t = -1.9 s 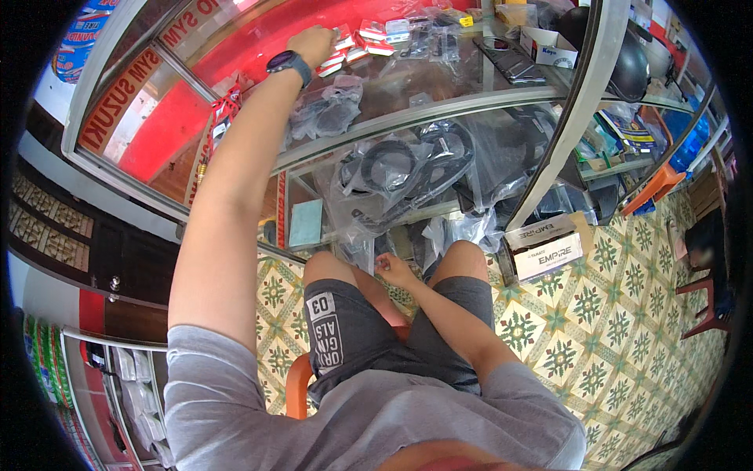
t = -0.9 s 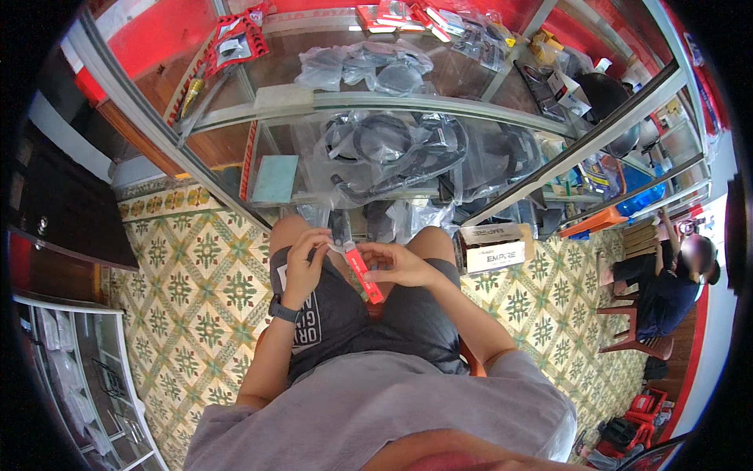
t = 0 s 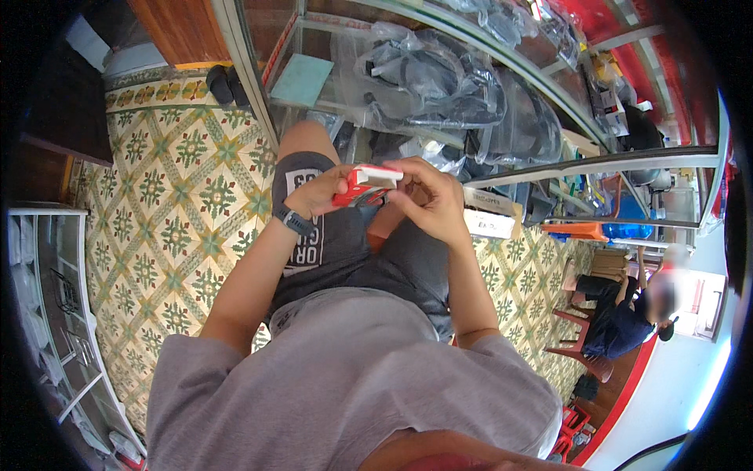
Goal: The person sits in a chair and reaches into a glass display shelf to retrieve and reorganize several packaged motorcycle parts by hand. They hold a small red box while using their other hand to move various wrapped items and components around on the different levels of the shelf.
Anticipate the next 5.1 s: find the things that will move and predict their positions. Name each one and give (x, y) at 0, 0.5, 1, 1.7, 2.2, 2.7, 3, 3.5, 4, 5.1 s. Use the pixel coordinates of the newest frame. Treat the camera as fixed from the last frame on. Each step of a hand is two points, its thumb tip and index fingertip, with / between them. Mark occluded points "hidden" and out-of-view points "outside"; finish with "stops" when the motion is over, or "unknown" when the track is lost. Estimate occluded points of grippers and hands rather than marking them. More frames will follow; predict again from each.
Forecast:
small red parts box: (368, 184) (379, 159) (361, 155) (354, 153) (342, 151) (351, 154) (347, 154) (342, 141) (348, 141) (340, 142)
dark part in small clear bag: (506, 28) (506, 28) (506, 28) (506, 28) (506, 28) (506, 28) (501, 28) (523, 56) (395, 148) (381, 144)
left hand: (341, 175)/(386, 164) (319, 153)/(375, 146) (366, 172)/(354, 131) (352, 152)/(339, 132) (325, 134)/(345, 143) (331, 136)/(353, 145) (330, 138)/(352, 147) (318, 134)/(339, 138) (326, 136)/(347, 138) (329, 138)/(344, 141)
right hand: (391, 193)/(393, 159) (392, 203)/(402, 191) (395, 194)/(407, 175) (488, 127)/(496, 118) (498, 11)/(515, 12) (520, 27)/(533, 18) (488, 30)/(509, 25) (493, 69)/(516, 43) (381, 164)/(393, 145) (383, 156)/(386, 137)

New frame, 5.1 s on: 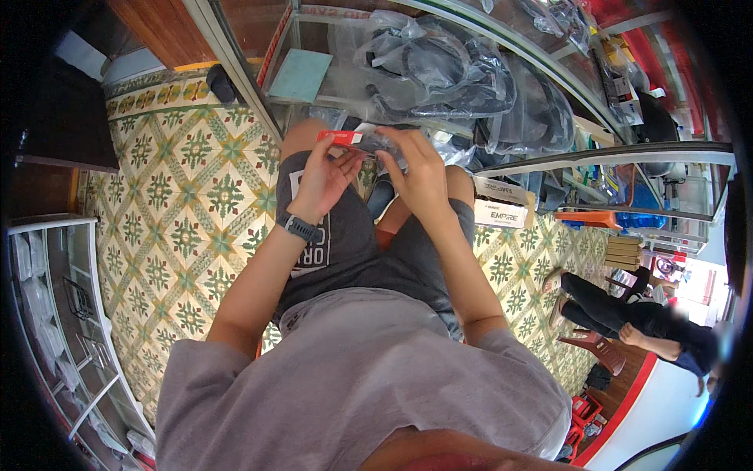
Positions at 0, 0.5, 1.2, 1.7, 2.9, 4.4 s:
small red parts box: (341, 139) (351, 135) (344, 137) (349, 139) (345, 171) outside
left hand: (329, 136)/(346, 138) (330, 135)/(347, 136) (326, 136)/(333, 124) (320, 135)/(340, 130) (369, 188)/(365, 146) outside
right hand: (384, 154)/(387, 134) (364, 161)/(364, 145) (365, 147)/(388, 126) (367, 150)/(374, 139) (373, 155)/(361, 150) (373, 143)/(363, 138)

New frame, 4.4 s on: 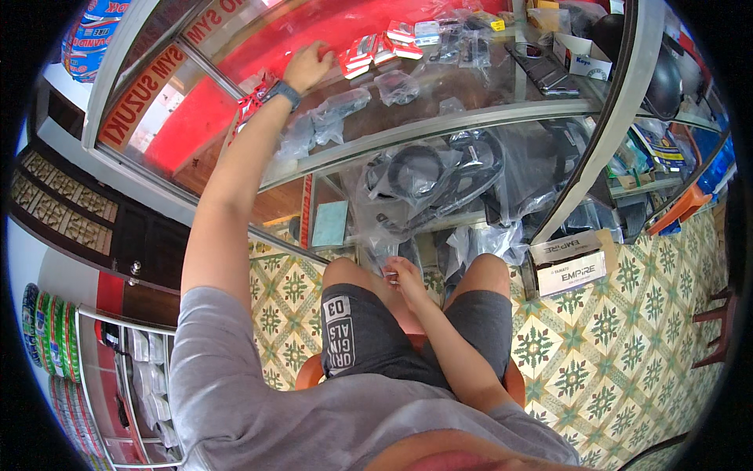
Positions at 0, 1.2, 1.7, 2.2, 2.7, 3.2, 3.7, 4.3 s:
small red parts box: (325, 53) hidden (288, 91) (288, 91) hidden hidden hidden hidden
small red parts box: (355, 59) (311, 227) (387, 290) (384, 283) (368, 286) (358, 283) (355, 282) (352, 280)
dark part in small clear bag: (397, 86) (397, 86) (397, 86) (397, 86) (366, 99) (369, 297) stops
left hand: (338, 56)/(331, 47) (305, 256)/(250, 216) (379, 299)/(386, 283) (367, 293)/(382, 279) (345, 285)/(363, 275) (341, 285)/(350, 270) (347, 288)/(344, 274) (348, 287)/(342, 274)
right hand: (395, 262)/(389, 259) (405, 268)/(402, 267) (428, 249)/(430, 243) (419, 60)/(444, 50) (376, 110)/(385, 76) (369, 304)/(361, 288) stops

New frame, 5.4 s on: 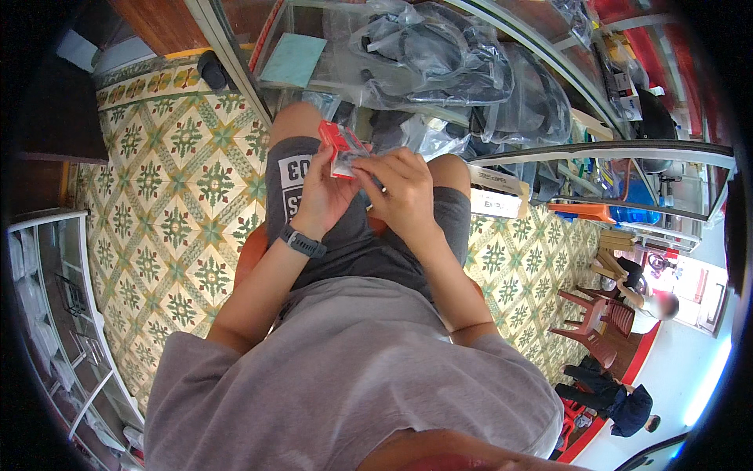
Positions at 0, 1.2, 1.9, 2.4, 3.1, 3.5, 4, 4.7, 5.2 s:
small red parts box: (342, 147) (339, 148) (341, 141) (341, 141) (352, 141) (341, 143) (375, 108) outside outside
left hand: (326, 143)/(347, 133) (325, 143)/(340, 134) (329, 148)/(339, 128) (331, 150)/(339, 126) (364, 167)/(336, 118) (322, 136)/(352, 134) (381, 104)/(370, 79) unknown
right hand: (362, 175)/(364, 163) (359, 171)/(360, 153) (360, 169)/(359, 153) (362, 174)/(364, 160) (380, 157)/(364, 142) (352, 180)/(360, 121) (365, 167)/(365, 112) (347, 151)/(353, 128) (346, 149)/(351, 125)

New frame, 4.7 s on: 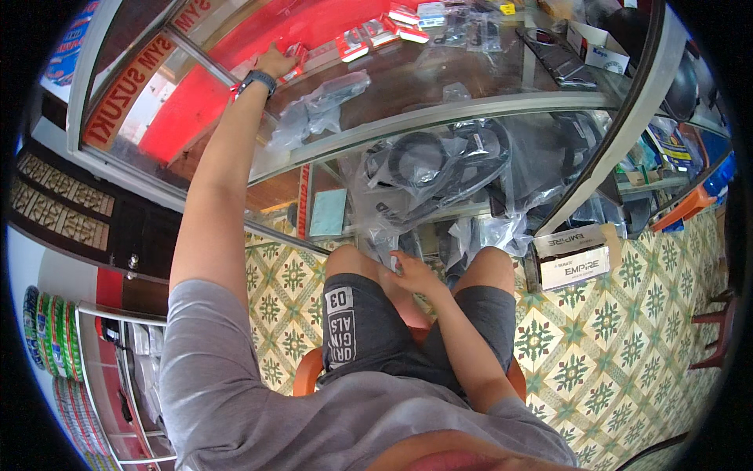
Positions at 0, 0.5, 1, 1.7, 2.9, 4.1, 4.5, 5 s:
small red parts box: (351, 45) (351, 45) (373, 39) (349, 281) (348, 289) (339, 278) (343, 284) (340, 287)
dark part in small clear bag: (344, 87) (344, 87) (344, 87) (344, 87) (314, 106) (378, 294) (367, 300) hidden
left hand: (303, 57)/(273, 40) (362, 27)/(330, 20) (389, 41)/(347, 23) (342, 312)/(348, 269) (348, 283)/(366, 277) (352, 284)/(342, 266) (345, 284)/(351, 265) (339, 284)/(352, 276)
right hand: (388, 275)/(394, 253) (386, 274)/(391, 251) (386, 272)/(389, 249) (397, 259)/(401, 237) (313, 120)/(302, 88) (374, 298)/(368, 285) (368, 301)/(361, 292) (359, 305)/(351, 284)

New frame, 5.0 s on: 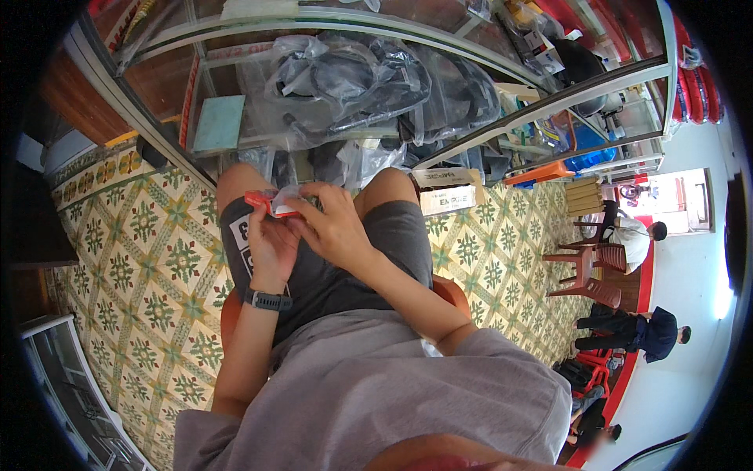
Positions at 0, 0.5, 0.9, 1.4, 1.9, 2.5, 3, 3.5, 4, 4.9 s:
small red parts box: (273, 204) (283, 207) (290, 206) (295, 208) (297, 205) (283, 208) (258, 187) (312, 140) (391, 143) (373, 151)
black smartphone: hidden hidden (518, 37) (528, 37) (523, 46) (526, 54) stops
left hand: (258, 205)/(273, 194) (269, 205)/(284, 197) (271, 203)/(289, 198) (273, 204)/(292, 200) (275, 204)/(295, 198) (270, 209)/(291, 205) (246, 186)/(258, 175) (321, 154)/(279, 114) (406, 185)/(410, 101) (359, 180)/(342, 113)
right hand: (296, 225)/(291, 198) (479, 64)/(485, 59) (511, 49)/(537, 47) (556, 39)/(532, 43) (525, 57)/(549, 54) (324, 233)/(313, 205) (279, 206)/(275, 186) (345, 183)/(354, 163) (386, 167)/(394, 153) (395, 173)/(371, 130)

